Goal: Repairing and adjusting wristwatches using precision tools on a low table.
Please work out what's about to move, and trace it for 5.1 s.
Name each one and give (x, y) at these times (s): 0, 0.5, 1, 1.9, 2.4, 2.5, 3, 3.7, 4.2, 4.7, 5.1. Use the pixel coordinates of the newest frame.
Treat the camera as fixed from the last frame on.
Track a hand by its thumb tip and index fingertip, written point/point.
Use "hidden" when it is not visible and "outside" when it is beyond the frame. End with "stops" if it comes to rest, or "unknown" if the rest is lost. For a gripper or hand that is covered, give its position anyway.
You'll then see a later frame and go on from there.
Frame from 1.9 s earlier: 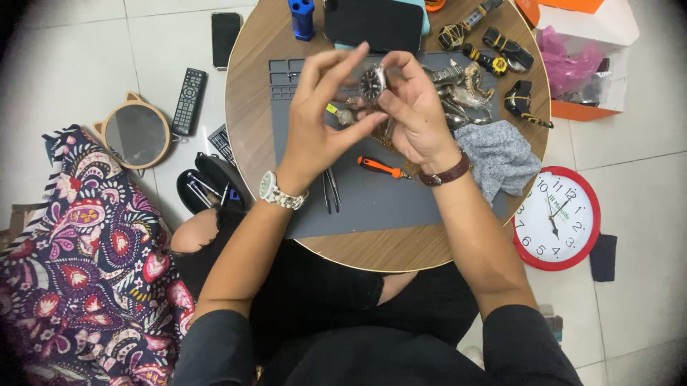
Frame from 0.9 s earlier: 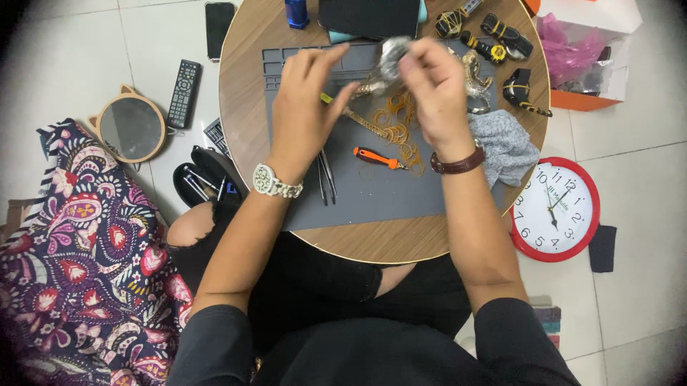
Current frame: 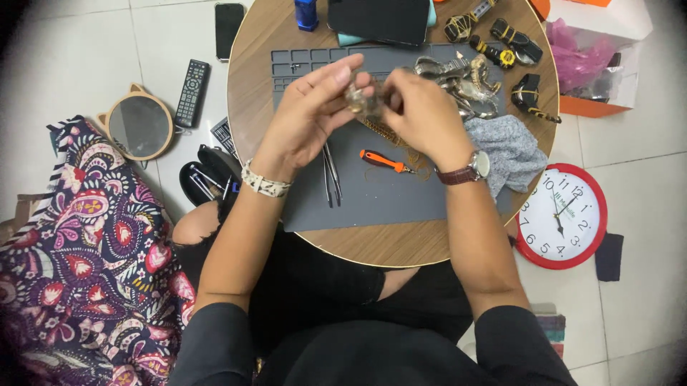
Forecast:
silver link watch with yellow sticker: (384, 100) (384, 105) (419, 88) (370, 120) (375, 120) (374, 114) (359, 100) (378, 99) (370, 93) stops
slim silver bracelet watch: (361, 100) (337, 87) (341, 72) stops
steel watch with wide folding-clasp bracelet: hidden hidden hidden hidden hidden hidden hidden (466, 53) (420, 111) (404, 125) (401, 124)
left hand: (349, 74)/(361, 59) (343, 80)/(359, 72) (380, 103)/(369, 45) (341, 105)/(343, 73) (344, 98)/(348, 71) (358, 103)/(357, 71) (361, 87)/(362, 76) (370, 83)/(370, 72) (396, 123)/(396, 101) (386, 129)/(387, 111) (386, 138)/(388, 101)
right hand: (382, 109)/(388, 97) (384, 118)/(395, 113) (444, 89)/(428, 78) (395, 102)/(373, 97) (410, 112)/(381, 106) (406, 94)/(390, 78) (440, 62)/(434, 51) (485, 36)/(486, 32) (414, 132)/(434, 99) (437, 154)/(439, 139) (425, 133)/(435, 115)

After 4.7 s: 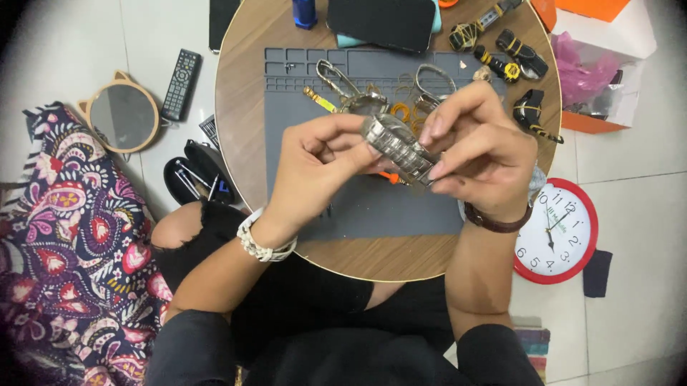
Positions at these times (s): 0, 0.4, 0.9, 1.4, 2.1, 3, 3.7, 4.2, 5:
steel watch with wide folding-clasp bracelet: (399, 148) (397, 147) (400, 137) (403, 140) (416, 147) (390, 138) (381, 136) (380, 133) (366, 138)
left hand: (380, 150)/(382, 130) (379, 162)/(384, 120) (373, 154)/(382, 102) (372, 154)/(382, 106) (384, 162)/(378, 134) (373, 153)/(381, 119) (371, 140)/(372, 129) (362, 132)/(371, 115) (376, 150)/(365, 129)
right hand: (434, 184)/(437, 167) (422, 159)/(434, 140) (432, 132)/(438, 121) (433, 132)/(433, 122) (406, 155)/(433, 130) (412, 112)/(409, 93) (373, 150)/(391, 95) (372, 136)/(394, 94) (370, 154)/(391, 115)

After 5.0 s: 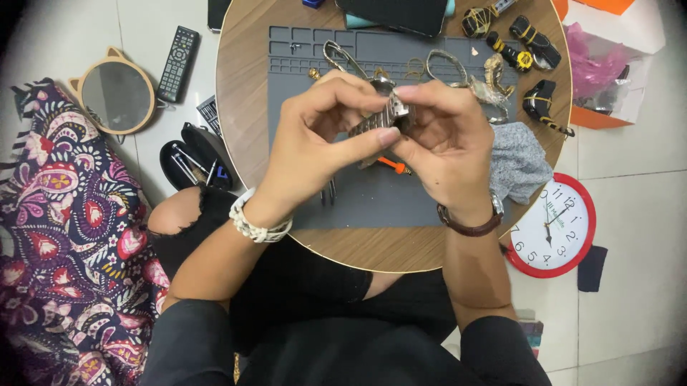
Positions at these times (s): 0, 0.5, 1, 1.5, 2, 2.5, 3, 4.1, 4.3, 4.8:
steel watch with wide folding-clasp bracelet: (382, 121) (377, 125) (399, 120) (414, 168) (425, 182) (429, 192) (427, 196) (425, 194) (400, 159) (370, 113)
left hand: (392, 134)/(382, 111) (377, 133)/(374, 105) (383, 162)/(358, 143) (390, 161)/(364, 179) (391, 182)/(355, 186) (397, 190)/(359, 181) (396, 187)/(353, 194) (378, 183)/(373, 194) (343, 118)/(365, 110) (354, 86)/(359, 67)
right hand: (384, 138)/(410, 97) (384, 139)/(420, 98) (435, 124)/(454, 105) (439, 134)/(453, 124) (484, 184)/(486, 156) (488, 180)/(428, 228) (455, 214)/(482, 180) (474, 170)/(422, 206) (419, 132)/(436, 122) (411, 90)/(396, 71)

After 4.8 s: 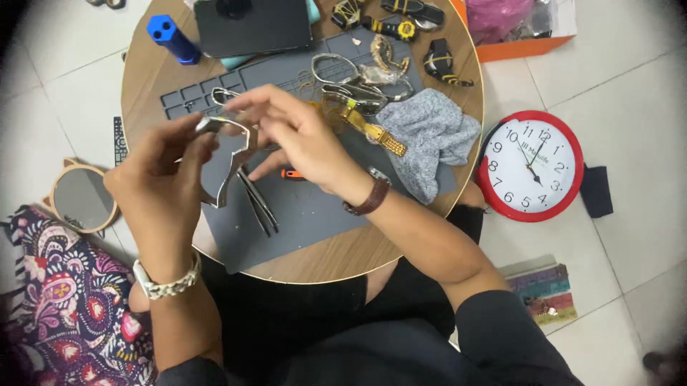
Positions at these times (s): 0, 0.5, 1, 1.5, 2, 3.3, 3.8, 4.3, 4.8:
steel watch with wide folding-clasp bracelet: (223, 155) (263, 128) (267, 136) (243, 151) stops
black watch bundled with rubber bands: (442, 63) (442, 63) (442, 63) (440, 64) (334, 161) (276, 188) (442, 80) hidden hidden
long black strap watch with rubber bands: (348, 12) (348, 12) (348, 12) (348, 12) (348, 12) (348, 12) (348, 12) (351, 14) (330, 9)
left hand: (204, 136)/(197, 119) (253, 110)/(244, 92) (272, 137)/(266, 119) (213, 140)/(202, 124) (293, 243)/(253, 187) (239, 226)/(223, 187) (245, 200)/(239, 176) (235, 183)/(230, 164) (167, 168)/(143, 140)
right hand: (258, 118)/(230, 110) (277, 96)/(265, 78) (510, 23)/outside (418, 81)/(440, 57) (330, 184)/(306, 160) (277, 224)/(284, 188) (433, 79)/(433, 81) (337, 39)/(339, 2) (328, 15)/outside

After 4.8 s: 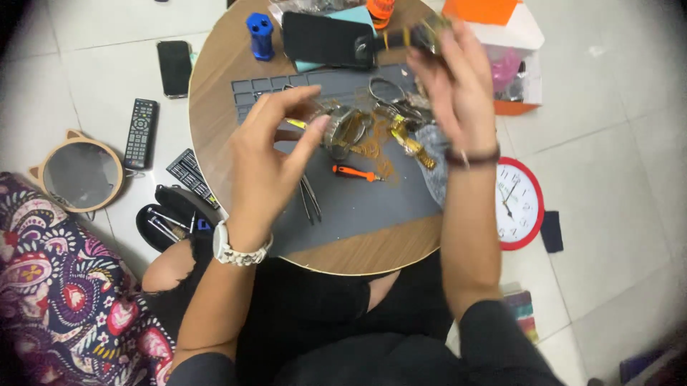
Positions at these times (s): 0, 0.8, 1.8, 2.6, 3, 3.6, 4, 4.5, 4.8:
long black strap watch with rubber bands: (408, 40) (370, 147) (333, 108) (323, 150) (346, 104) (343, 124) (351, 101) (328, 130) (324, 130)
left hand: (323, 120)/(319, 93) (347, 141)/(326, 108) (301, 100)/(305, 107) (301, 113)/(297, 134) (254, 101)/(260, 116) (306, 116)/(302, 123) (339, 117)/(344, 112) (296, 99)/(303, 97) (313, 117)/(313, 115)
right hand: (443, 39)/(437, 19) (425, 180)/(400, 163) (331, 111)/(320, 99) (343, 160)/(327, 154) (361, 111)/(358, 112) (346, 123)/(337, 117) (360, 110)/(358, 123) (347, 130)/(335, 122) (334, 138)/(332, 129)

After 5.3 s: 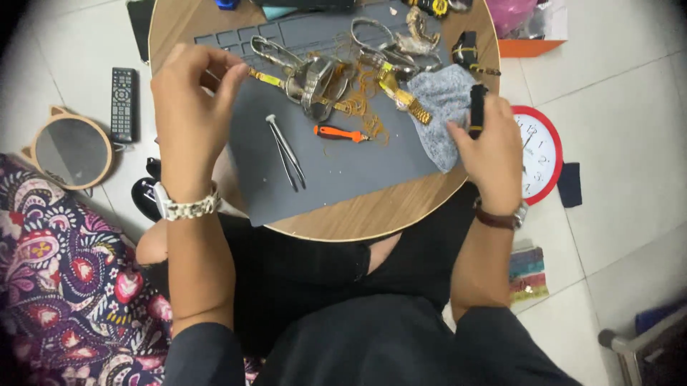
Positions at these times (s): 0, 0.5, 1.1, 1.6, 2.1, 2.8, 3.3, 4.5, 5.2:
silver link watch with yellow sticker: (309, 83) (309, 83) (309, 83) (309, 83) (298, 75) (295, 82) (284, 90) (289, 78) (289, 81)
slim silver bracelet watch: (276, 54) (276, 54) (276, 54) (276, 54) (278, 63) (282, 75) (262, 90) (256, 59) (274, 68)
steel watch with wide folding-clasp bracelet: (321, 88) (321, 88) (321, 88) (309, 81) (319, 75) (307, 97) (307, 96) (327, 87) (314, 74)
long black strap watch with rubber bands: (477, 110) (487, 100) (347, 78) (296, 25) (309, 10) (310, 33) (311, 49) (341, 110) (325, 88)
slim gold watch with yellow tag: (290, 89) (290, 89) (290, 89) (290, 89) (290, 89) (274, 98) (263, 105) (282, 43) (288, 80)
gray knitted cloth: (442, 107) (451, 104) (459, 104) stops
left hand: (243, 66)/(240, 72) (245, 93)/(246, 100) (234, 85)/(226, 89) (238, 91)/(233, 91) (274, 86)/(276, 34) (287, 108)/(259, 77) (285, 141)/(270, 79) (271, 64)/(253, 45) (252, 48)/(281, 47)
right hand: (451, 123)/(475, 118) (466, 114)/(487, 113) (341, 101)/(354, 90) (317, 56)/(305, 42) (312, 57)/(311, 31) (310, 84)/(309, 66) (316, 83)/(310, 60) (329, 72)/(319, 60) (299, 75)/(297, 64)

